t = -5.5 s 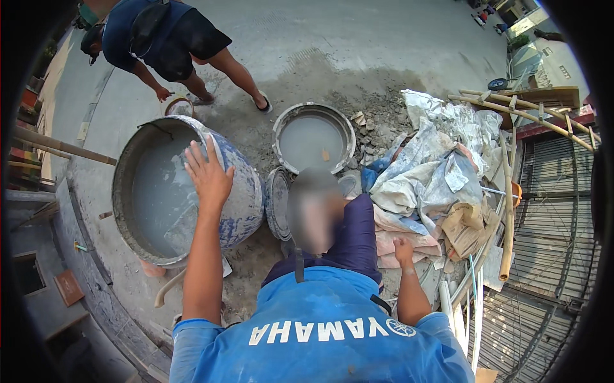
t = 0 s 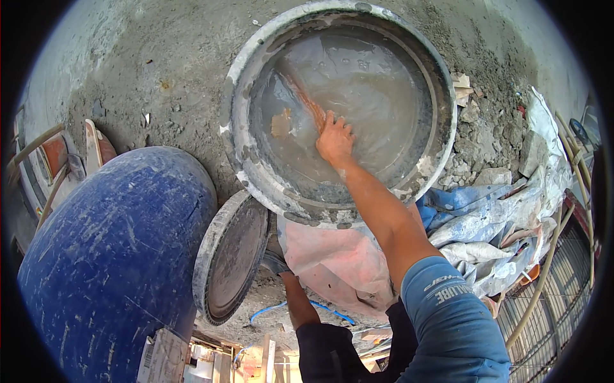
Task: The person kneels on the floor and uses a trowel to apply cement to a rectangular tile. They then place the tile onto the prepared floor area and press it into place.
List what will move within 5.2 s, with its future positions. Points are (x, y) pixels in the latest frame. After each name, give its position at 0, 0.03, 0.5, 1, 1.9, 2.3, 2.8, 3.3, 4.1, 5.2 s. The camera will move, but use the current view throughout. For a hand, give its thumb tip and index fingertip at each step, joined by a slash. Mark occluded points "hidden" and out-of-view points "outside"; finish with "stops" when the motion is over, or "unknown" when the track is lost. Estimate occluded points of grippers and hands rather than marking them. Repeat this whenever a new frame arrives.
long grey tile with terracotta back: (309, 103) (312, 108) (350, 117) (409, 133) hidden hidden hidden (146, 349) (137, 344) (156, 329)
long grey tile with terracotta back: (312, 102) (315, 107) (355, 115) (413, 133) hidden hidden hidden (144, 347) (136, 343) (156, 328)
right hand: (321, 133)/(329, 114) (322, 135)/(330, 116) (347, 122)/(351, 108) (416, 178)/(409, 149) (370, 352)/(376, 338) (218, 377)/(211, 366) (183, 351)/(178, 342) (144, 352)/(140, 345) (134, 348)/(133, 344) (152, 322)/(152, 322)

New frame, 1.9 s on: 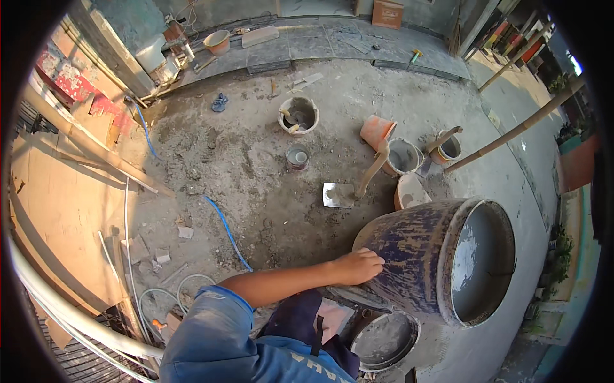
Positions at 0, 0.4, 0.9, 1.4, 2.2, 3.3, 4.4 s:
long grey tile with terracotta back: hidden hidden hidden (313, 121) (282, 55) (242, 55) (239, 64)
long grey tile with terracotta back: hidden hidden hidden (317, 121) (284, 55) (243, 56) (239, 65)
left hand: (373, 276)/(381, 270) (193, 299)/(188, 297) (222, 263)/(218, 253) (213, 152)/(212, 146) (192, 91)/(191, 96) (229, 62)/(231, 54) (228, 72)/(229, 63)
right hand: (365, 366)/(368, 366) (359, 300)/(364, 297) (355, 255)/(359, 254) (327, 133)/(331, 132) (288, 55)/(290, 55) (251, 57)/(249, 57) (244, 69)/(240, 63)

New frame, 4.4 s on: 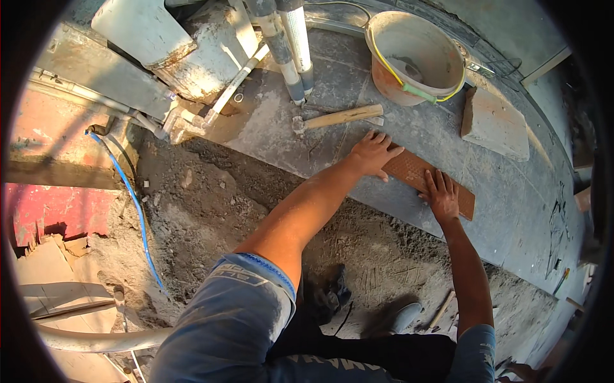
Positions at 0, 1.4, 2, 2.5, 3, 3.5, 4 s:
long grey tile with terracotta back: (422, 178) (410, 174) stops
small rusty scraper: hidden (422, 348) (415, 346) (458, 305) (424, 240) (413, 231) (371, 217)
left hand: (384, 180)/(401, 148) (254, 246)/(266, 229) (282, 230)/(294, 207) (290, 279)/(302, 264) (295, 290)/(307, 276) stops
right hand: (423, 194)/(426, 171) (416, 319)/(420, 319) (408, 348)/(405, 350) (461, 311)/(462, 309) (418, 248)/(418, 246) (412, 238)/(414, 235) (375, 226)/(378, 221)

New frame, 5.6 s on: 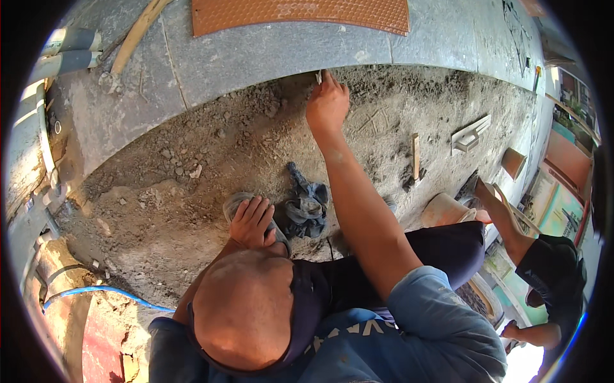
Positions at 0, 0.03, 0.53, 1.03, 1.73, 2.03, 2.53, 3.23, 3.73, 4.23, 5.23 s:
small rusty scraper: (319, 78) (307, 80) (368, 74) (369, 74) (293, 82) (274, 94) (247, 104) (192, 130) (208, 119) (214, 108) (250, 94)
right hand: (306, 90)/(308, 80) (303, 89)/(303, 81) (363, 79)/(367, 69) (367, 75)/(369, 69) (296, 87)/(299, 75) (276, 101)/(276, 83) (244, 111)/(244, 94) (203, 130)/(201, 113) (212, 124)/(210, 106) (215, 115)/(215, 100) (253, 101)/(256, 85)

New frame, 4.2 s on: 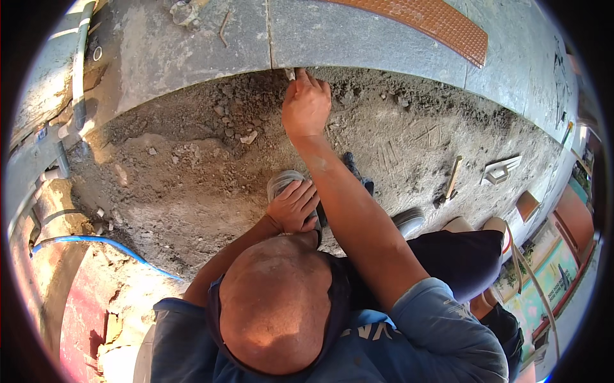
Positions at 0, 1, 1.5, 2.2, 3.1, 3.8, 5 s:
long grey tile with terracotta back: (417, 14) (417, 14) (417, 14) (417, 14) (417, 14) (429, 20) (507, 83)
small rusty scraper: (291, 75) (330, 72) (315, 96) (367, 80) (426, 164) stops
left hand: (315, 216)/(318, 195) (313, 215)/(318, 192) (311, 214)/(316, 191) (308, 213)/(311, 191) (331, 53)/(340, 24) (379, 49)/outside (567, 107)/(532, 132)
right hand: (290, 82)/(293, 67) (332, 81)/(339, 66) (327, 105)/(328, 89) (368, 94)/(370, 77) (424, 188)/(422, 169) (488, 153)/(490, 138) (476, 138)/(468, 120)

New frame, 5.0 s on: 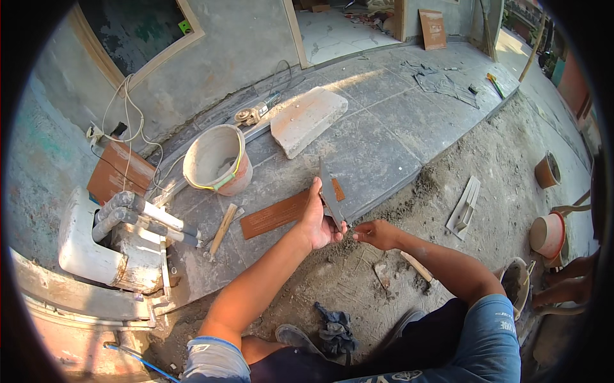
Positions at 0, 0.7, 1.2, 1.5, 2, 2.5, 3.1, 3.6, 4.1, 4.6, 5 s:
long grey tile with terracotta back: (330, 196) (332, 194) (325, 190) (313, 188) (315, 191) (332, 185) (321, 172) (297, 216) (298, 224) (281, 230) (315, 219)
orange mortar bucket with yellow handle: (512, 285) (512, 285) (512, 285) (512, 285) (512, 285) (512, 285) (512, 285) (512, 285) (502, 284) (475, 267) (473, 270)
left hand: (314, 175)/(344, 201) (312, 170)/(346, 195) (308, 175)/(338, 191) (293, 180)/(327, 184) (294, 186)/(329, 189) (303, 211)/(348, 214) (359, 203)/(322, 169) (296, 196)/(310, 181) (302, 215)/(316, 205) (277, 217)/(295, 210) (320, 205)/(329, 205)
right hand: (353, 238)/(356, 231) (354, 239)/(356, 232) (352, 240)/(355, 234) (350, 241)/(354, 235) (351, 242)/(354, 236) (364, 184)/(349, 200) (372, 207)/(373, 197) (462, 261)/(471, 254) (535, 261)/(533, 271) (516, 246)/(513, 250) (461, 256)/(468, 246)

